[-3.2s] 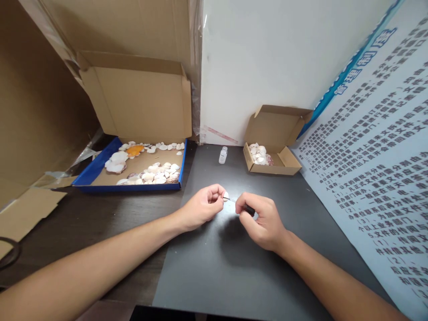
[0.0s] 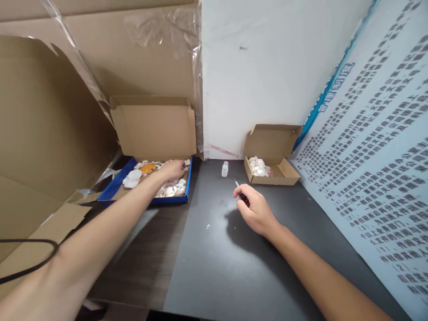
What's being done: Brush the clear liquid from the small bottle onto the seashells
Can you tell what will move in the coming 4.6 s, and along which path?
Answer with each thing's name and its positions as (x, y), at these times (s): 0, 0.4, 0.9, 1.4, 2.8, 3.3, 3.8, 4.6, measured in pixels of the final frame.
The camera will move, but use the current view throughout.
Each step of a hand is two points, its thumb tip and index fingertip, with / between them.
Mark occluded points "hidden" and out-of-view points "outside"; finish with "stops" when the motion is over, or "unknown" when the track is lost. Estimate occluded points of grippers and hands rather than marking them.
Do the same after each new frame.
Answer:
small brush with black cap: (241, 193) (239, 193) (245, 188) (251, 185) (247, 198) (247, 194) (246, 199) (245, 198)
small clear bottle: (225, 169) (225, 169) (225, 169) (228, 168) (228, 199) (227, 201) stops
left hand: (188, 171)/(187, 167) (191, 172)/(190, 168) (218, 168)/(215, 165) (231, 174)/(227, 172) (225, 204)/(222, 201) (232, 207)/(223, 204) (234, 211)/(224, 207) (232, 209)/(224, 203)
right hand: (241, 201)/(237, 201) (240, 201)/(235, 202) (244, 199)/(240, 195) (250, 191)/(247, 187) (246, 200)/(249, 203) (247, 188)/(248, 192) (239, 194)/(243, 200) (242, 183)/(248, 196)

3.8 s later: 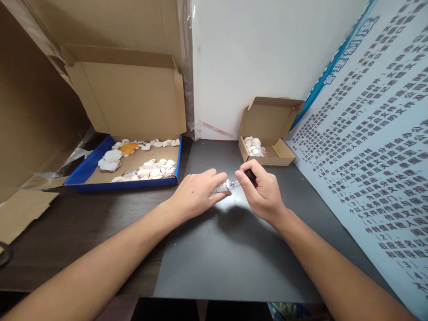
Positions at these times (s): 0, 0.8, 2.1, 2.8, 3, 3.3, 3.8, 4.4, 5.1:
small brush with black cap: (243, 178) (242, 178) (239, 179) (239, 169) (238, 169) (236, 170) (238, 175) (237, 177) (240, 173)
small clear bottle: (223, 186) (223, 184) (222, 183) (221, 176) (219, 172) (218, 171) (219, 175) stops
left hand: (229, 192)/(218, 188) (227, 190)/(218, 184) (225, 189)/(221, 184) (227, 183)/(213, 187) (226, 180)/(212, 186) (225, 178)/(211, 184) (219, 180)/(214, 180) (218, 182)/(216, 182) (219, 184)/(215, 184)
right hand: (236, 173)/(241, 180) (239, 162)/(245, 176) (242, 168)/(242, 180) (243, 168)/(239, 171) (239, 171)/(238, 171) (234, 175)/(237, 173) (234, 177)/(237, 179) (236, 166)/(241, 178) (239, 165)/(242, 173)

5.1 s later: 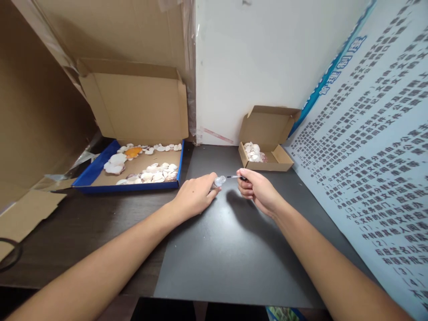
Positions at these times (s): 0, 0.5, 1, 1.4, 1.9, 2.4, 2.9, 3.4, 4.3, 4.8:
small brush with black cap: (239, 177) (247, 170) (252, 169) (236, 177) (238, 178) (234, 180) (232, 178) (232, 178) (234, 177) (231, 179)
small clear bottle: (219, 181) (220, 160) stops
small white seashell: hidden hidden hidden (214, 182) (215, 182) (213, 180) (213, 173) (215, 174) stops
left hand: (219, 188)/(215, 188) (224, 165)/(218, 164) (210, 190)/(212, 181) (215, 186)/(214, 184) (219, 184)/(214, 185) (220, 183)/(213, 184) (217, 176)/(212, 177) (217, 176)/(213, 180) (217, 174)/(212, 181) (217, 180)/(214, 179)
right hand: (238, 170)/(241, 177) (248, 163)/(249, 171) (251, 166)/(253, 172) (239, 179)/(240, 177) (240, 179)/(241, 180) (238, 181)/(239, 182) (237, 174)/(237, 184) (235, 176)/(235, 186) (237, 175)/(238, 184) (232, 178)/(235, 185)

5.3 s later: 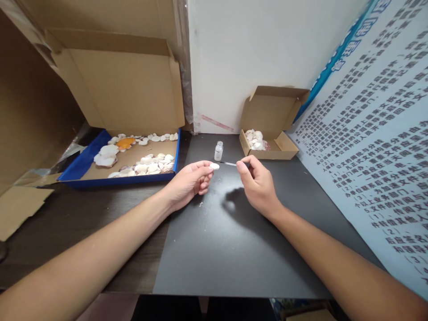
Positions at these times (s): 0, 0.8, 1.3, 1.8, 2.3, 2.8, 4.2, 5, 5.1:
right hand: (236, 164)/(239, 173) (234, 168)/(238, 177) (234, 166)/(239, 176) (235, 165)/(240, 177) (234, 167)/(238, 177) (232, 169)/(237, 179) (237, 166)/(241, 175) (233, 172)/(234, 177) (232, 172)/(233, 178)

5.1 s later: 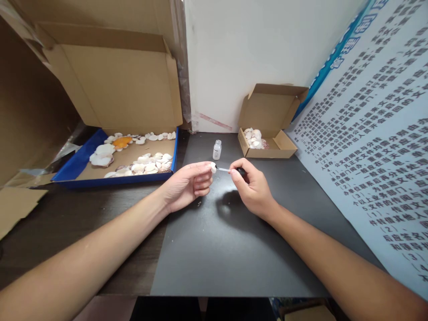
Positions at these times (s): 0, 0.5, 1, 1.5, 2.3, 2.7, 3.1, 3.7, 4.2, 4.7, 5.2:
small brush with black cap: (230, 170) (233, 169) (232, 172) (231, 173) (231, 175) (229, 178) (232, 177) (235, 175) (232, 179) (236, 180) (237, 179)
small white seashell: (213, 168) (211, 167) (214, 171) (212, 173) (211, 175) (212, 175) (215, 176) (214, 177) (215, 177) (219, 181) (221, 182)
left hand: (215, 166)/(210, 176) (213, 166)/(202, 175) (217, 172)/(210, 177) (215, 175)/(211, 176) (210, 177)/(209, 178) (212, 177)/(210, 179) (217, 178)/(212, 179) (217, 179)/(212, 180) (216, 181)/(212, 181) (222, 181)/(218, 185) (221, 183)/(219, 187)
right hand: (230, 171)/(231, 177) (234, 170)/(234, 176) (231, 172)/(234, 178) (231, 173)/(233, 178) (233, 175)/(237, 181) (230, 178)/(234, 184) (232, 176)/(235, 183) (236, 176)/(240, 182) (234, 179)/(238, 184) (236, 180)/(242, 185) (237, 179)/(244, 184)

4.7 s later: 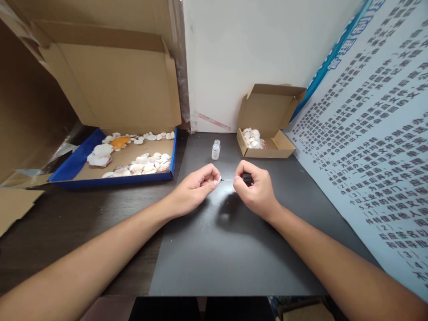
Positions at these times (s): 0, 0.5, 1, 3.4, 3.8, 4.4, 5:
small brush with black cap: (235, 180) (236, 179) (239, 173) hidden hidden (263, 224) hidden
small white seashell: (218, 181) (220, 182) (221, 180) (205, 166) stops
left hand: (221, 181)/(218, 185) (221, 183)/(219, 187) (221, 183)/(219, 186) (204, 169)/(201, 167) (205, 169)/(198, 168) (203, 168)/(204, 168) (202, 171)/(204, 169)

